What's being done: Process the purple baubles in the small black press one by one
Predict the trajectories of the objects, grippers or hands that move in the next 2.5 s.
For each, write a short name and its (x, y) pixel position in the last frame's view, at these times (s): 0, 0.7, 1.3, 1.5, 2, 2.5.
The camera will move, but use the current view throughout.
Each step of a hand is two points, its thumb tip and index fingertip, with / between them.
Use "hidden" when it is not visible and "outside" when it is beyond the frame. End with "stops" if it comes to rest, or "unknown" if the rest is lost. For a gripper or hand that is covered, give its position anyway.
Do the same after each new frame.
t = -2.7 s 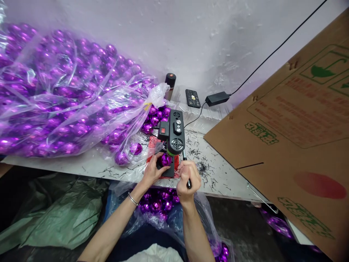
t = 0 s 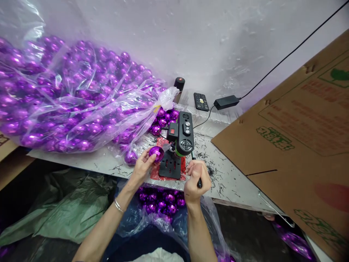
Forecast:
shiny purple bauble: (156, 154) (171, 159) (172, 161) stops
black press lever handle: (198, 179) (202, 178) (201, 180) (201, 180) (191, 184) (190, 183)
left hand: (156, 154)/(155, 148) (173, 164)/(169, 153) (174, 166)/(170, 154) stops
right hand: (197, 165)/(187, 176) (198, 163)/(190, 175) (197, 165)/(188, 175) (196, 166)/(188, 176) (190, 176)/(181, 180) (189, 177)/(182, 180)

